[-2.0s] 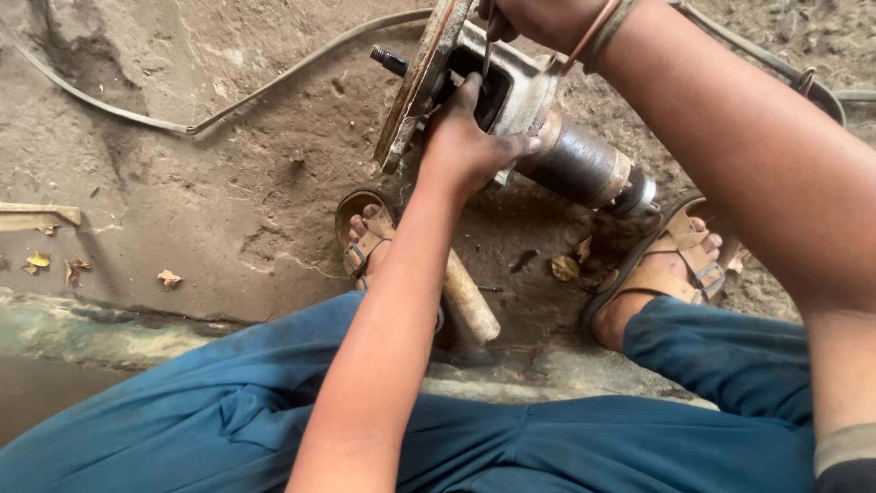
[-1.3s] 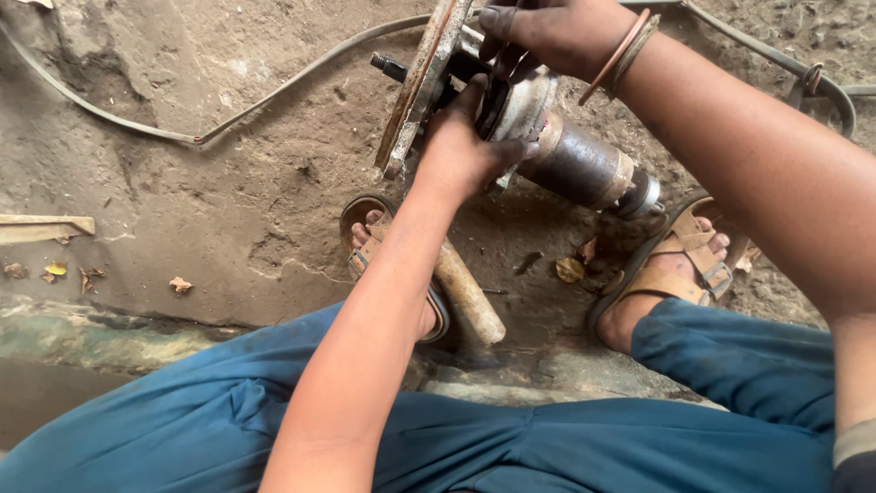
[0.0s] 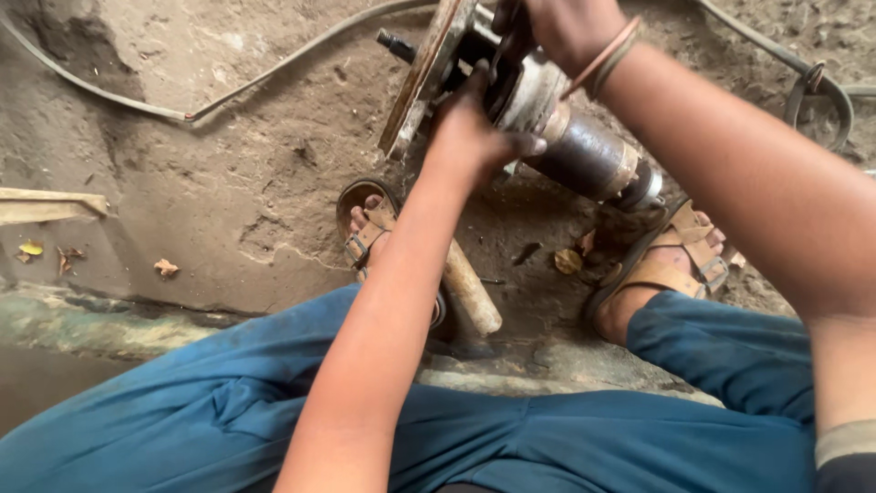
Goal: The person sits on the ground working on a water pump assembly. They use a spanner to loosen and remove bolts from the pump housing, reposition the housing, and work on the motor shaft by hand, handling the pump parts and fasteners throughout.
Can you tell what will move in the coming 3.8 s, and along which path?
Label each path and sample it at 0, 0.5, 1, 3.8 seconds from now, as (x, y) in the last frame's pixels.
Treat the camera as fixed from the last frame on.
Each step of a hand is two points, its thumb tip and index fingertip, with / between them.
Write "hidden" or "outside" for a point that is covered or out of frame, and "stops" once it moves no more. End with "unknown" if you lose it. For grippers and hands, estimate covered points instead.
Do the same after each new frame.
metal pump housing with rotor and shaft: (521, 96) (508, 102) (504, 101) (449, 115)
steel spanner: hidden (485, 44) (492, 54) (387, 76)
left hand: (550, 143)/(481, 58) (530, 150)/(474, 63) (523, 149)/(471, 65) (475, 152)/(436, 87)

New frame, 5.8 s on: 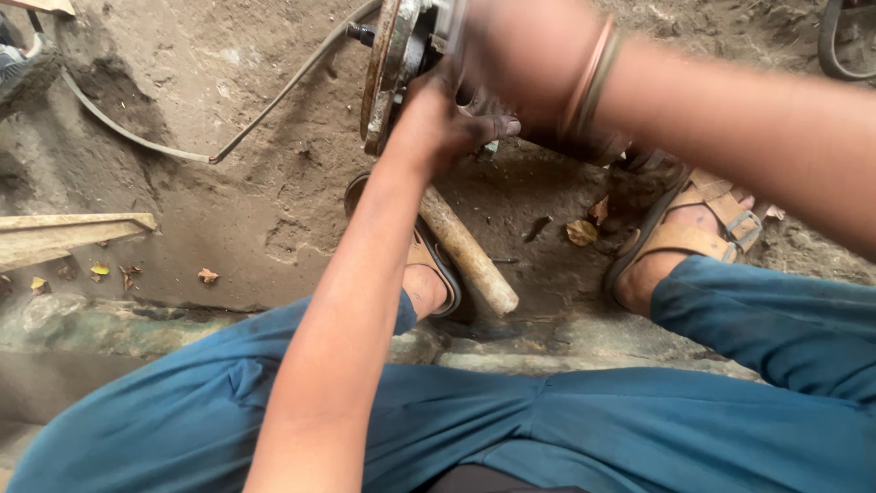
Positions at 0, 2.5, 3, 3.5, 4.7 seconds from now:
metal pump housing with rotor and shaft: (479, 79) (510, 71) (513, 71) (513, 72) (509, 36)
steel spanner: (458, 41) hidden hidden (488, 23) (464, 91)
left hand: (494, 84)/(472, 57) (533, 108)/(470, 39) (537, 107)/(470, 34) (534, 106)/(474, 44) (464, 22)/(495, 33)

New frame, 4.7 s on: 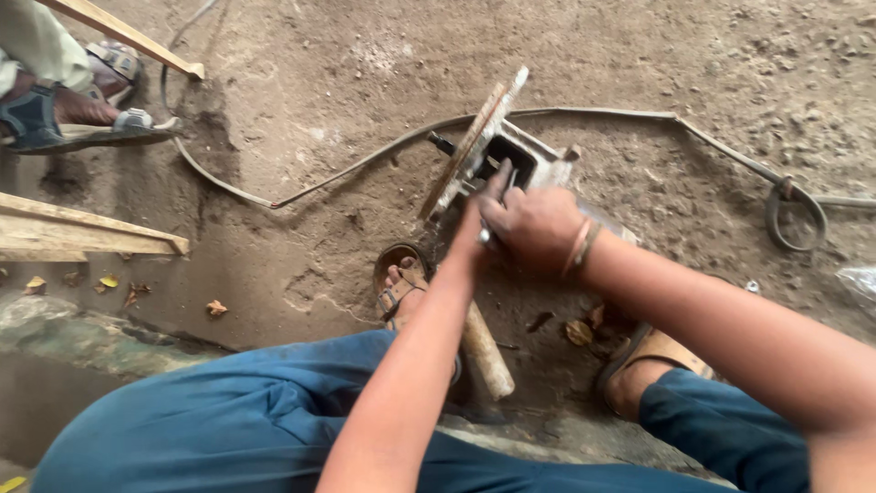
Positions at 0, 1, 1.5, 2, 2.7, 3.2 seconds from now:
metal pump housing with rotor and shaft: (531, 178) (532, 191) (532, 196) (536, 195) (534, 202) (530, 206)
steel spanner: (495, 208) (527, 133) (518, 136) (521, 140) (525, 146) (538, 157)
left hand: (501, 162)/(519, 174) (525, 199)/(497, 162) (539, 218)/(502, 161) (540, 242)/(508, 158) (540, 236)/(514, 209) (528, 267)/(503, 269)
right hand: (498, 237)/(498, 206) (531, 90)/(533, 108) (520, 90)/(523, 121) unknown

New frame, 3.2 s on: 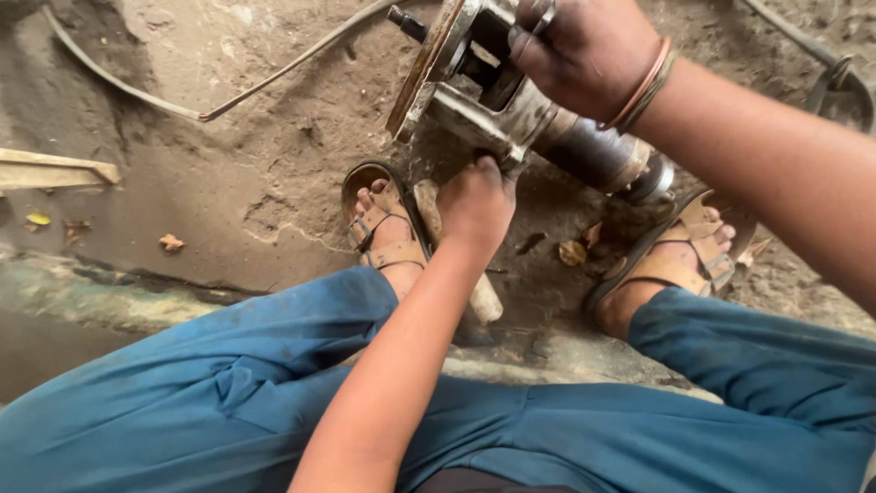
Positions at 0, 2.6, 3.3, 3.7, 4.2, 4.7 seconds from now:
metal pump housing with rotor and shaft: (520, 99) (504, 89) (505, 99) (514, 100) (512, 101) (543, 80)
steel spanner: (534, 30) (484, 16) (496, 23) (515, 26) (519, 54) (479, 125)
left hand: (515, 173)/(487, 176) (497, 103)/(475, 37) (515, 129)/(484, 50) (497, 134)/(468, 159) (493, 150)/(493, 166) (485, 121)/(509, 114)
right hand: (516, 43)/(532, 50) outside/(505, 11) (495, 25)/(501, 22) (508, 27)/(510, 18) (509, 57)/(518, 70) (466, 165)/(474, 116)

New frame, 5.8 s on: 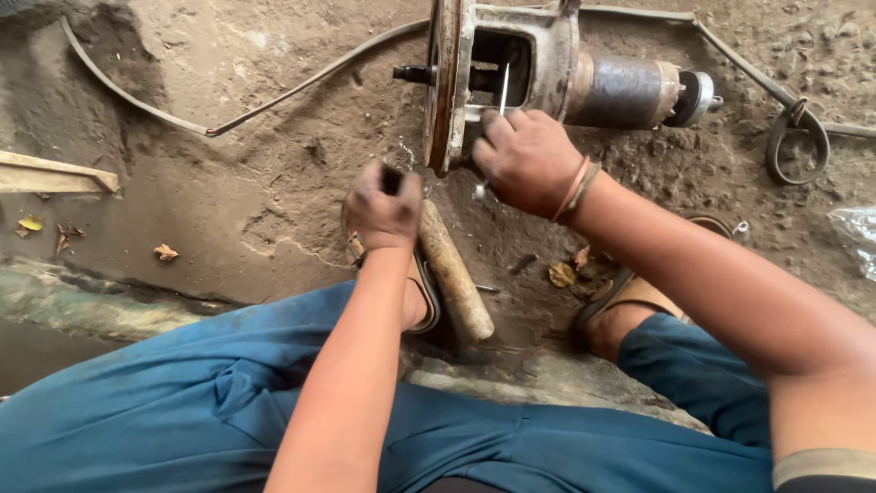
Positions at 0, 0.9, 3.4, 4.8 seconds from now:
metal pump housing with rotor and shaft: (542, 77) (542, 84) (517, 136) (519, 133)
steel spanner: (495, 130) (612, 58) (545, 82) (555, 88)
left hand: (413, 175)/(404, 180) (475, 110)/(420, 84) (499, 155)/(503, 93) (524, 176)/(521, 112)
right hand: (489, 156)/(499, 154) (589, 20)/(584, 35) (589, 13)/(577, 32) (526, 98)/(536, 99)

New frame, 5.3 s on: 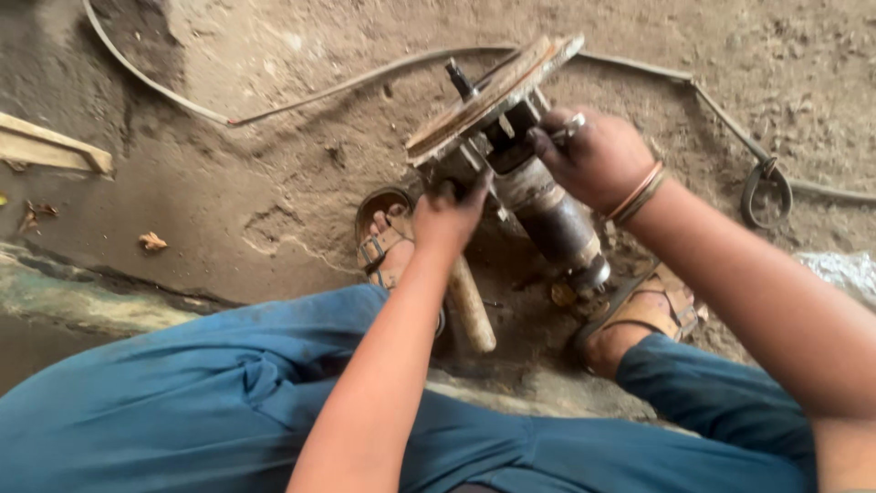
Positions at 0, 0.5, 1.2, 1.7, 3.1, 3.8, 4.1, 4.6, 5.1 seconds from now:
metal pump housing with rotor and shaft: (520, 167) (529, 168) (548, 153) (532, 155) (520, 165) (525, 168) (525, 169) (531, 157) (498, 145)
steel spanner: (561, 133) (584, 131) (505, 174) (603, 61) (538, 115) (560, 113) (567, 115) (474, 169) (442, 159)
left hand: (484, 185)/(457, 185) (486, 173)/(481, 160) (502, 166)/(497, 153) (539, 165)/(508, 119) (524, 210)/(504, 120) (533, 205)/(517, 134) (466, 167)/(442, 170) (462, 170)/(465, 167) (415, 159)/(416, 155)
right hand: (539, 140)/(547, 138) (555, 138)/(564, 136) (511, 190)/(510, 185) (570, 74)/(565, 82) (541, 99)/(543, 105) (542, 125)/(548, 128) (542, 125)/(546, 121) (463, 183)/(472, 174) (423, 182)/(430, 178)

